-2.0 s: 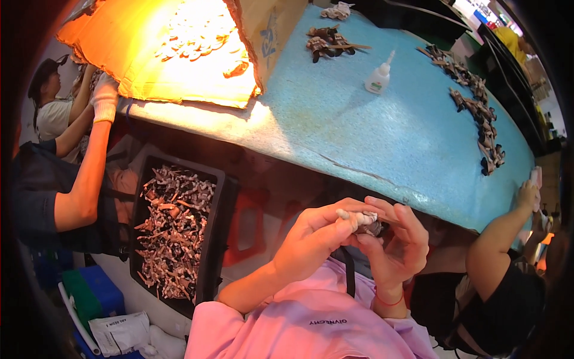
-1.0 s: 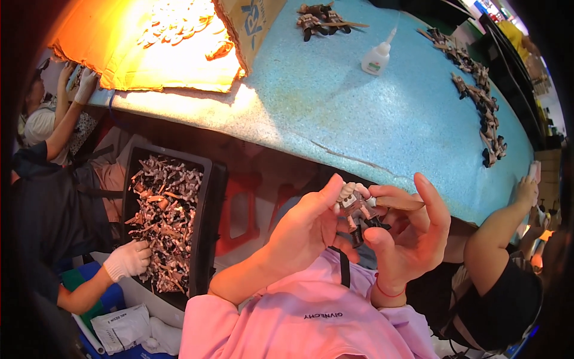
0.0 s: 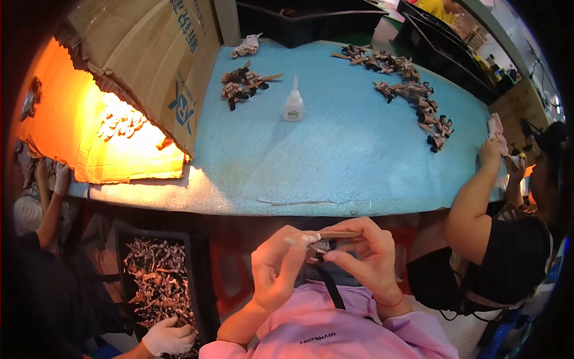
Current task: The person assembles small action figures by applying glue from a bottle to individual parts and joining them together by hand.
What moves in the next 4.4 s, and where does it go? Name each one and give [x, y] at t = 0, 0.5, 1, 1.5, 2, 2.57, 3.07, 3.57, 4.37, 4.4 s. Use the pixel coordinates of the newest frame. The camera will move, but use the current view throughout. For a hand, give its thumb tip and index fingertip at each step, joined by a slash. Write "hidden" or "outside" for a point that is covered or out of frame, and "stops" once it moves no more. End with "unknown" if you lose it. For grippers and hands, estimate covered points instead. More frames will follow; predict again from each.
small action figure with sword: [317, 244] [331, 210] [228, 98] [220, 107] stops
small action figure with sword: [387, 90] [387, 90] [387, 90] [387, 90] [382, 96] [303, 209] [268, 235] [260, 235] [250, 242] [250, 242]
white glue bottle with long nozzle: [293, 107] [293, 107] [293, 107] [293, 107] [293, 107] [293, 107] [296, 104] [369, 208] [348, 279] [347, 279]
left hand: [298, 246]/[315, 238] [297, 226]/[299, 195] [277, 242]/[275, 218] [288, 255]/[292, 250] [310, 261]/[314, 260] [291, 218]/[298, 196] [264, 235]/[263, 222] [272, 240]/[264, 220] [264, 245]/[247, 243] [264, 244]/[247, 243]
right hand: [326, 255]/[329, 229] [338, 219]/[346, 184] [234, 98]/[231, 77] [351, 127]/[352, 128] [377, 105]/[372, 85] [319, 230]/[306, 194] [294, 116]/[300, 93] [367, 216]/[371, 200] [328, 294]/[353, 265] [329, 294]/[353, 265]

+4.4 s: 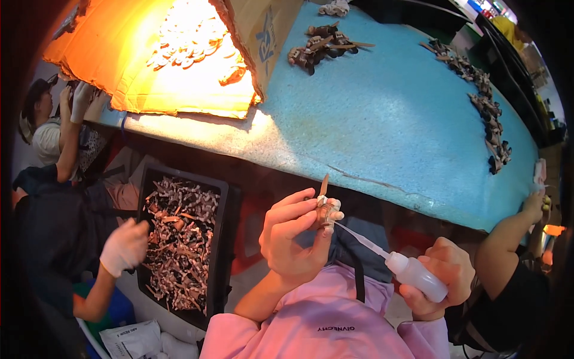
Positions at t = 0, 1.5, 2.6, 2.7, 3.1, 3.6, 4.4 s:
small action figure with sword: [326, 213] [332, 223] [337, 223] [337, 225] [328, 225] [328, 224] [333, 222]
left hand: [328, 217]/[315, 212] [335, 232]/[317, 224] [339, 231]/[317, 222] [340, 232]/[316, 223] stops
right hand: [386, 287]/[422, 263] [402, 294]/[427, 259] [392, 291]/[425, 262] [392, 293]/[427, 265] [397, 299]/[431, 264] [379, 301]/[412, 269] [384, 295]/[417, 265]

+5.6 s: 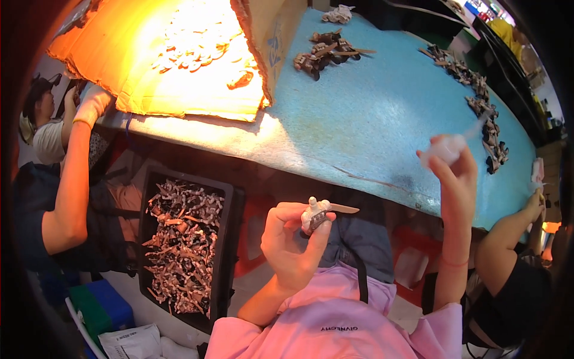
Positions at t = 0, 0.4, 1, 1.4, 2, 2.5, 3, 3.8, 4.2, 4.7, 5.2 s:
small action figure with sword: [315, 216] [289, 222] [251, 236] [240, 246] [234, 241] [283, 221] [337, 209] [341, 204] [341, 205] [345, 205] [353, 206]
white glue bottle with long nozzle: [445, 151] [415, 94] [410, 93] stops
small beige plastic piece with hole: hidden hidden hidden hidden hidden [335, 212] [370, 217] [355, 210] [352, 212] [352, 213] [359, 216]
left hand: [326, 224]/[309, 214] [298, 231]/[280, 216] [262, 246]/[243, 235] [250, 255]/[233, 242] [240, 250]/[231, 236] [294, 231]/[280, 212] [337, 210]/[326, 200] [339, 200]/[331, 198] [343, 206]/[328, 202] [335, 208]/[332, 180] [344, 223]/[344, 182]
right hand: [430, 159]/[433, 141] [411, 101]/[416, 86] [270, 96]/[258, 98] [215, 48]/[213, 46] [214, 45]/[208, 43] [346, 209]/[329, 196] [380, 216]/[371, 199] [364, 206]/[368, 187] [362, 210]/[371, 194] [361, 211]/[372, 194] [367, 216]/[380, 197]

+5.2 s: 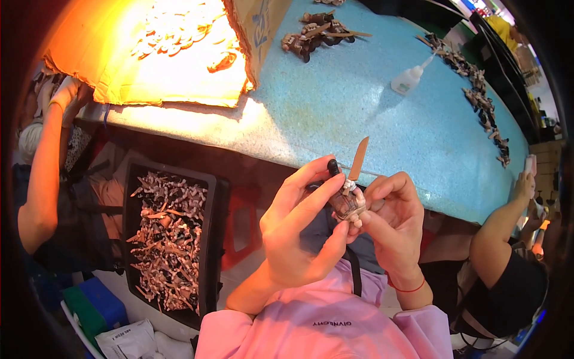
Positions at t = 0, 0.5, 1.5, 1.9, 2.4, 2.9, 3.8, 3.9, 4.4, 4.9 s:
small action figure with sword: [346, 203] [356, 210] [372, 223] [379, 224] [384, 225] [384, 215] [372, 194] [369, 196] [373, 204] [374, 220]
small beige plastic piece with hole: [353, 214] [363, 223] [377, 238] [384, 238] [388, 241] [390, 231] [359, 200] [356, 198] [361, 198] [359, 214]
left hand: [336, 222]/[337, 177] [348, 229]/[352, 186] [359, 240]/[373, 190] [361, 236]/[385, 188] [365, 238]/[391, 187] [371, 233]/[384, 171] [357, 208]/[371, 175] [349, 198]/[370, 178] [332, 184]/[385, 199] [333, 199]/[374, 213]
right hand: [362, 214]/[376, 193] [370, 225]/[379, 195] [384, 235]/[376, 176] [392, 238]/[382, 177] [392, 239]/[390, 177] [393, 231]/[393, 155] [408, 202]/[412, 152] [405, 203]/[422, 151] [386, 217]/[394, 199] [381, 235]/[400, 217]

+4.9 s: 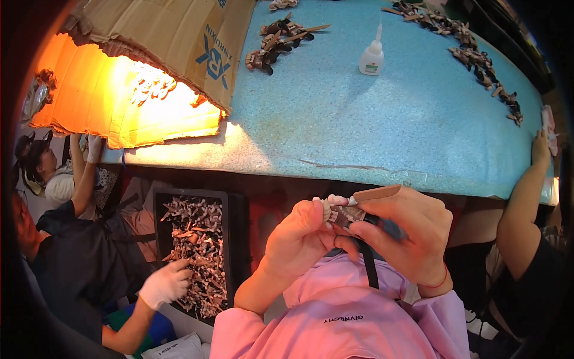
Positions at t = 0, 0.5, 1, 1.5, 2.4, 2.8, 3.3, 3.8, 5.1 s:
small action figure with sword: [343, 214] [349, 211] [344, 221] [347, 230] [352, 228] [354, 227] [354, 228] [335, 229] [343, 220]
small beige plastic piece with hole: [326, 210] [335, 218] [341, 233] [347, 242] [356, 240] [356, 240] [356, 243] [327, 238] [330, 210]
left hand: [299, 199]/[348, 206] [340, 234]/[353, 197] [358, 242]/[342, 193] [359, 246]/[339, 204] [356, 241]/[344, 205] [355, 240]/[347, 203] [356, 243]/[348, 206] [348, 255]/[343, 210] [300, 196]/[345, 203]
right hand: [354, 228]/[367, 207] [367, 227]/[376, 173] [358, 239]/[374, 148] [357, 242]/[349, 175] [365, 237]/[362, 169] [363, 237]/[365, 167] [364, 242]/[367, 167] [371, 238]/[389, 152] [349, 243]/[366, 210]

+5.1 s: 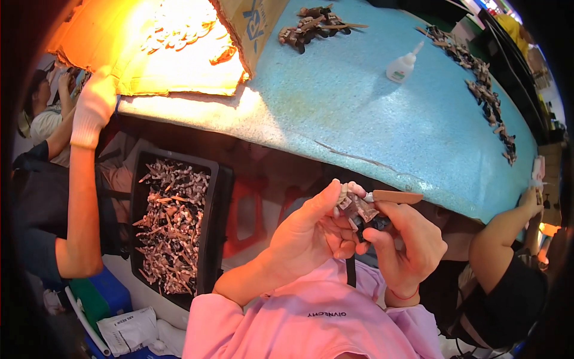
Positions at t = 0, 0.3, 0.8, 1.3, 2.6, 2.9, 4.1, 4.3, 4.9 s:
small action figure with sword: [356, 207] [364, 225] [365, 240] [361, 238] [352, 230] [353, 230] [348, 228] [350, 223] [348, 214]
small beige plastic piece with hole: [344, 195] [349, 212] [351, 237] [348, 239] [340, 228] [341, 228] [336, 227] [330, 221] [329, 211]
left hand: [317, 175]/[360, 192] [329, 191]/[369, 213] [352, 245]/[366, 227] [348, 271]/[368, 221] [343, 241]/[371, 220] [340, 243]/[372, 215] [345, 236]/[367, 218] [333, 224]/[360, 213] [314, 203]/[365, 196]
right hand: [356, 232]/[382, 201] [357, 249]/[384, 219] [358, 252]/[373, 220] [361, 241]/[371, 216] [371, 229]/[371, 213] [369, 230]/[375, 208] [366, 231]/[365, 213] [359, 229]/[372, 202] [354, 234]/[374, 189]

